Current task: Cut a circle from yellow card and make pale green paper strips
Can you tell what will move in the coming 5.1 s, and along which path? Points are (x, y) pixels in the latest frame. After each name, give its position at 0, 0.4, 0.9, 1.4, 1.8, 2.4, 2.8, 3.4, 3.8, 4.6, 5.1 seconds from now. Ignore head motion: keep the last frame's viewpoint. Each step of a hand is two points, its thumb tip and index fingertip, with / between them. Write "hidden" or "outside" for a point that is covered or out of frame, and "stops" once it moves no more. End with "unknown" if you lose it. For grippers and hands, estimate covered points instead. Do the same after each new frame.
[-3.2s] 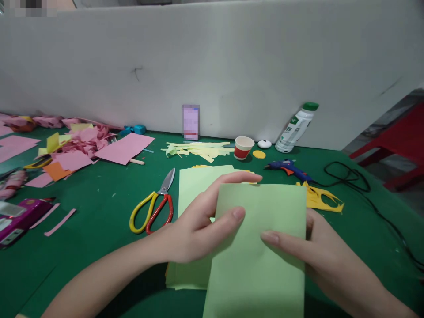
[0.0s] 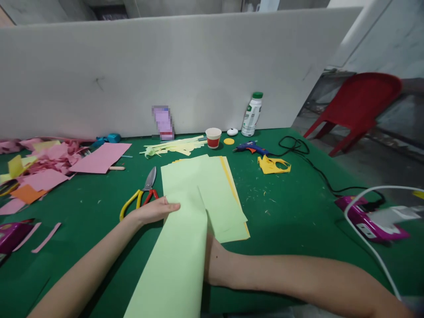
folded pale green paper sheet: (176, 261) (175, 255) (211, 238) (220, 234) (237, 236) (250, 253) (245, 253) (248, 248) (245, 247) (237, 239) (185, 220)
left hand: (180, 207)/(182, 214) (183, 208)/(189, 213) (186, 186)/(183, 196) (182, 196)/(183, 213) (179, 188)/(185, 192) (198, 228)/(181, 225) (180, 215)/(169, 223) (199, 215)/(187, 227) (172, 203)/(164, 214) (179, 210)/(156, 207) (137, 213)/(121, 217)

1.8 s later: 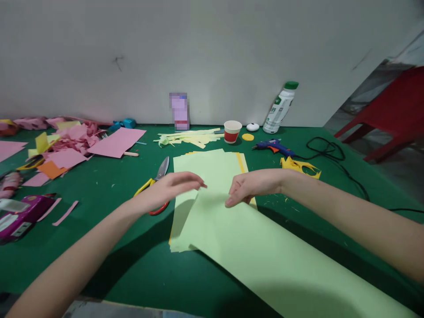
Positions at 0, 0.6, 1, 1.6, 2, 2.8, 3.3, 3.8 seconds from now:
folded pale green paper sheet: (268, 256) (284, 279) (277, 278) (280, 271) (274, 267) (265, 257) (201, 222) (183, 183)
left hand: (197, 186)/(203, 190) (216, 234)/(198, 227) (197, 215)/(183, 223) (218, 219)/(203, 229) (188, 200)/(178, 210) (196, 210)/(171, 203) (150, 205)/(134, 208) (157, 190)/(156, 197)
right hand: (224, 208)/(249, 197) (214, 237)/(228, 229) (213, 236)/(234, 217) (213, 233)/(233, 215) (217, 227)/(237, 209) (224, 223)/(246, 202) (254, 196)/(280, 192) (245, 174)/(235, 169)

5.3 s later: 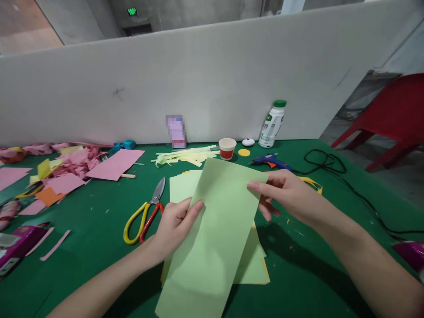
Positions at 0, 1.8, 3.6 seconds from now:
folded pale green paper sheet: (212, 234) (246, 225) (239, 223)
left hand: (202, 204)/(185, 222) (173, 192)/(177, 195) (216, 202)/(219, 196)
right hand: (242, 187)/(259, 203) (250, 208)/(255, 227) (244, 213)/(243, 225)

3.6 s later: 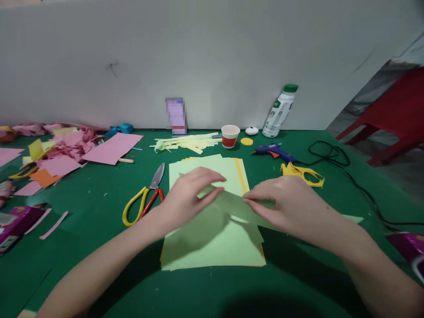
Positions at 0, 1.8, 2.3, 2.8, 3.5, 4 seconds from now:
folded pale green paper sheet: (242, 208) (227, 189) (226, 200) (230, 206) (228, 195) (221, 196)
left hand: (219, 186)/(222, 181) (216, 195)/(209, 199) unknown
right hand: (248, 198)/(245, 210) (236, 189)/(226, 191) (231, 188)/(227, 193) (230, 192)/(224, 196) (236, 182)/(231, 188) (236, 190)/(232, 195)

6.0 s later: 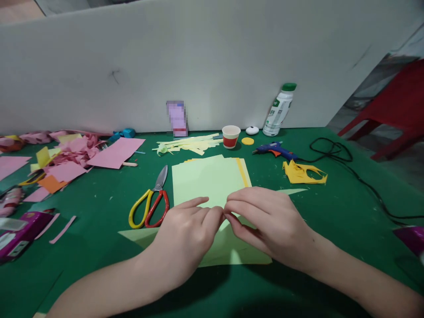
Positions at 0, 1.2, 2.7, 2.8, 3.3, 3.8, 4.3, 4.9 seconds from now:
folded pale green paper sheet: (222, 216) (231, 200) (227, 191) (228, 193) (280, 202) (279, 205) (237, 206) (237, 193)
left hand: (218, 213)/(216, 226) (204, 201)/(235, 188) (214, 192)/(217, 194) (217, 194)/(220, 196) (196, 174)/(198, 177) (205, 177)/(207, 169) (220, 200)/(228, 199) (202, 192)/(218, 189)
right hand: (230, 209)/(225, 213) (252, 197)/(248, 206) (242, 193)/(239, 194) (237, 195)/(235, 197) (263, 185)/(256, 193) (262, 185)/(254, 188) (238, 193)/(234, 200) (252, 174)/(251, 181)

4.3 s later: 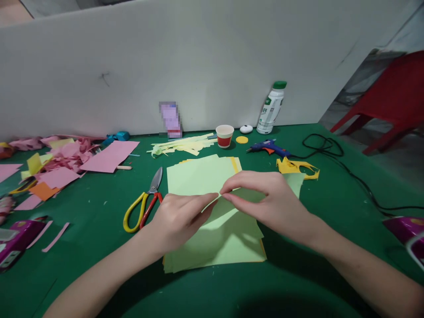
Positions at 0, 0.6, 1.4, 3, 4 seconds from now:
folded pale green paper sheet: (225, 205) (225, 192) (203, 204) (201, 185) (213, 195)
left hand: (209, 200)/(218, 199) (189, 193)/(206, 189) (186, 182)/(193, 178) (148, 184)/(163, 176) (163, 197)/(167, 182)
right hand: (226, 192)/(223, 200) (240, 173)/(239, 180) (223, 182)/(217, 175) (251, 160)/(248, 160) (250, 168)/(251, 174)

